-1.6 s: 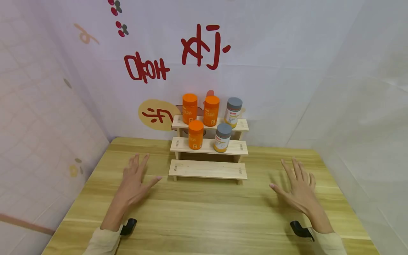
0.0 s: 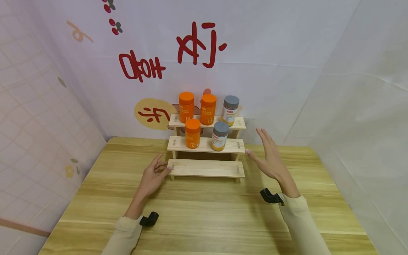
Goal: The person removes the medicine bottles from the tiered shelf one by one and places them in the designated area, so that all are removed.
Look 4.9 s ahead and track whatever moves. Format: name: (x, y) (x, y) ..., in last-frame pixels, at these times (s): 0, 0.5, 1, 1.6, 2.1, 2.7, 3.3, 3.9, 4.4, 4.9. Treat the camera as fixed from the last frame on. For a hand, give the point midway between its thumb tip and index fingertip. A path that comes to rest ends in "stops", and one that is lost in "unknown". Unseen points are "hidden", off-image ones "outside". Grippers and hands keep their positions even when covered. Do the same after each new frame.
white bottle with gray cap: (229, 110) (229, 110) (229, 110) (229, 110) (230, 110) (229, 109) (241, 111) (255, 118) (262, 126) (263, 133)
right hand: (253, 140) (251, 128) (248, 117) (238, 105) (232, 105) (228, 103) (241, 106) (255, 113) (263, 121) (265, 128)

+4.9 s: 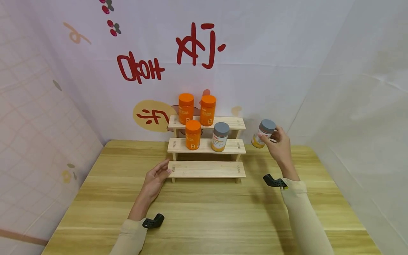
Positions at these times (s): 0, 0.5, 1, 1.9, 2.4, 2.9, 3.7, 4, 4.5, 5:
white bottle with gray cap: (263, 134) (264, 141) (263, 147) stops
right hand: (265, 129) (266, 137) (266, 144) (264, 151) (271, 146) (272, 139) (262, 128) (254, 124) (242, 119) (232, 115)

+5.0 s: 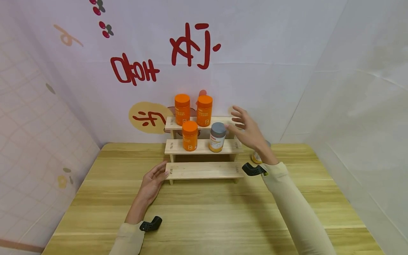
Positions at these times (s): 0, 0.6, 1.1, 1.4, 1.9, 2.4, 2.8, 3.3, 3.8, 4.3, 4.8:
orange medicine bottle: (204, 111) (204, 111) (204, 111) (205, 111) (204, 111) (207, 112) (214, 110) (222, 109) (232, 112) (242, 116) (259, 120)
right hand: (229, 115) (216, 110) (207, 105) (204, 105) (204, 105) (207, 105) (214, 103) (222, 103) (232, 106) (244, 111) (261, 115)

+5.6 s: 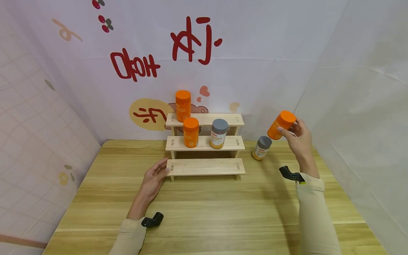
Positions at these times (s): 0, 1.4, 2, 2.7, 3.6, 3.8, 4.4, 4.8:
orange medicine bottle: (281, 125) (281, 146) (279, 149) stops
right hand: (285, 121) (286, 140) (283, 145) (284, 143) (286, 136) (283, 135) (266, 130) (254, 125)

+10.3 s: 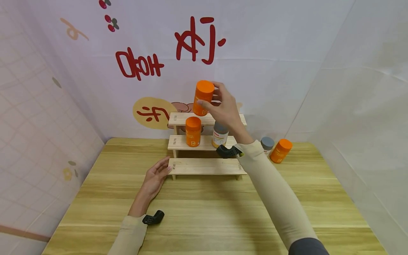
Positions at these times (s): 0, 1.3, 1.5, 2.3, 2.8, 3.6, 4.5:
orange medicine bottle: (203, 98) (232, 104) (236, 106) (254, 121) (260, 133) (266, 146) (269, 159)
right hand: (202, 91) (233, 99) (238, 100) (257, 117) (262, 129) (268, 143) (272, 154)

